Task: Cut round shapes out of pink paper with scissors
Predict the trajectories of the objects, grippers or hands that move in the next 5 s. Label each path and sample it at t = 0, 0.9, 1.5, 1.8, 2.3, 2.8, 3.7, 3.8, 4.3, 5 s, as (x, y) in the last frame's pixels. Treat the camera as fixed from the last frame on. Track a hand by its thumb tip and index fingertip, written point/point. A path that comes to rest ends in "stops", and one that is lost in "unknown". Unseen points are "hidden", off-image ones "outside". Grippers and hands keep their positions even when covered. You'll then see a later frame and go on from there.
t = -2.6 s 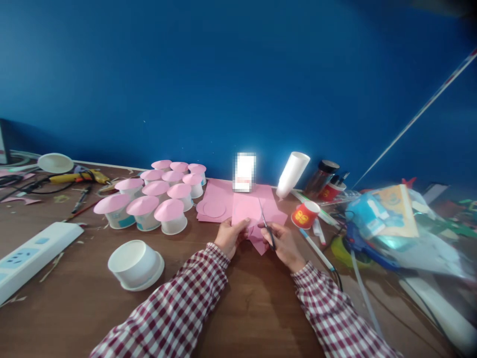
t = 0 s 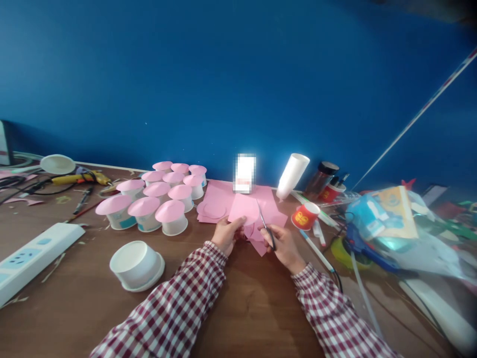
black-handled scissors: (266, 228) (277, 220) (273, 221) (274, 220) (272, 221) (270, 221) (270, 225) (268, 225) (269, 226) (262, 240)
small pink paper square: (244, 211) (238, 208) (243, 210) (248, 209) (251, 211) (248, 211) (249, 213) (247, 213) (248, 213) (257, 220)
left hand: (247, 215)/(242, 219) (241, 215)/(232, 222) (245, 214)/(239, 215) (249, 213)/(244, 214) (245, 216)/(242, 217) (248, 218)/(246, 216) (247, 217)/(245, 218) (246, 217)/(244, 218) (247, 217)/(244, 218) (254, 222)/(258, 225)
right hand: (261, 231)/(260, 235) (272, 221)/(268, 218) (268, 224)/(272, 230) (270, 221)/(274, 225) (269, 222)/(273, 221) (268, 222)/(271, 220) (268, 226)/(271, 226) (267, 227)/(270, 228) (267, 226)/(270, 228) (258, 235)/(256, 232)

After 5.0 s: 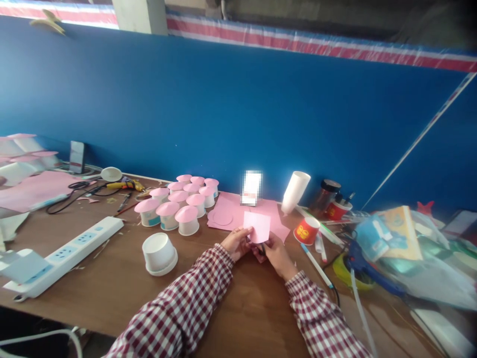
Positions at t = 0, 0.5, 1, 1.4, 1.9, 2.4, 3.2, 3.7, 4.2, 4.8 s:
black-handled scissors: (260, 246) (260, 249) (258, 250) (259, 251) (259, 249) (260, 251) (264, 235) (267, 232) (259, 236) (260, 234)
small pink paper square: (256, 227) (257, 228) (255, 227) (257, 229) (256, 228) (254, 228) (251, 220) (249, 219) (246, 218) (245, 218)
left hand: (254, 228)/(257, 232) (252, 228)/(256, 232) (251, 229)/(255, 230) (252, 230)/(256, 233) (251, 229)/(255, 232) (250, 228)/(259, 231) (247, 222)/(251, 221) (247, 220)/(243, 221) stops
right hand: (257, 240)/(256, 238) (258, 245)/(254, 241) (255, 248)/(253, 240) (254, 248)/(253, 236) (254, 248)/(258, 241) (255, 246)/(261, 241) (261, 235)/(261, 229) (260, 237)/(263, 226) (254, 239)/(252, 232) (255, 239)/(254, 234)

